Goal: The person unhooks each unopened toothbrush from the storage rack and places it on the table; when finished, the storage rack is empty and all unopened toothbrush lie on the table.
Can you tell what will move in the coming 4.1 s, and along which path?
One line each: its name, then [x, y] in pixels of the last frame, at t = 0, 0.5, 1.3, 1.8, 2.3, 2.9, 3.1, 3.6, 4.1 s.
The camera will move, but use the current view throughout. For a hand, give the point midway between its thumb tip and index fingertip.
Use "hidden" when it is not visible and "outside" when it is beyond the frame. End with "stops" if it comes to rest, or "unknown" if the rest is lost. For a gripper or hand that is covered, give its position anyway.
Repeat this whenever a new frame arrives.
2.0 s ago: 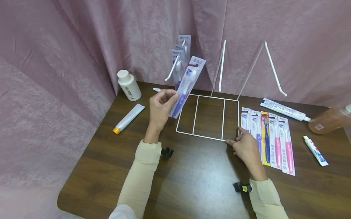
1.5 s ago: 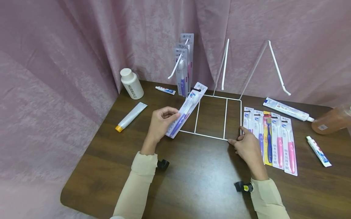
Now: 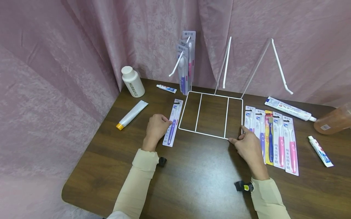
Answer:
packaged purple toothbrush: [183, 71] [183, 71] [184, 71] [183, 73] [189, 77] [192, 106] [186, 114] [167, 120] [163, 121]
left hand: [169, 123] [169, 113] [179, 81] [180, 83] [182, 86] [185, 110] [179, 116] [163, 119] [160, 119]

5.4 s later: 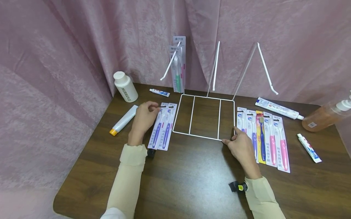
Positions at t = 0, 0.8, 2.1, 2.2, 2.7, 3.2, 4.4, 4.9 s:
packaged green toothbrush: [177, 69] [178, 71] [181, 74] [181, 74] [181, 74] [181, 75] [171, 103] [152, 119]
left hand: [158, 107] [173, 81] [174, 83] [174, 83] [174, 83] [174, 83] [165, 107] [147, 118]

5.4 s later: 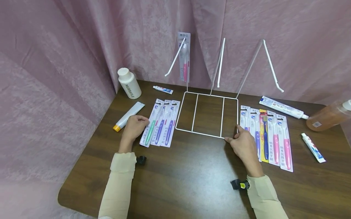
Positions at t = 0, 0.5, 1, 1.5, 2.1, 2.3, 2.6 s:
left hand: [147, 121] [146, 122] [147, 123] [147, 123] [165, 94] [174, 77] [180, 67]

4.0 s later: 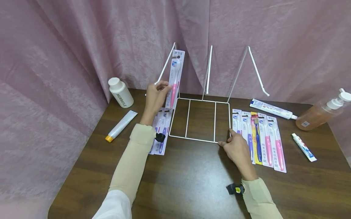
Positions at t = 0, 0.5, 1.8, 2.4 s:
packaged pink toothbrush: [175, 79] [163, 96] [138, 128] [136, 132]
left hand: [170, 86] [158, 98] [134, 126] [133, 129]

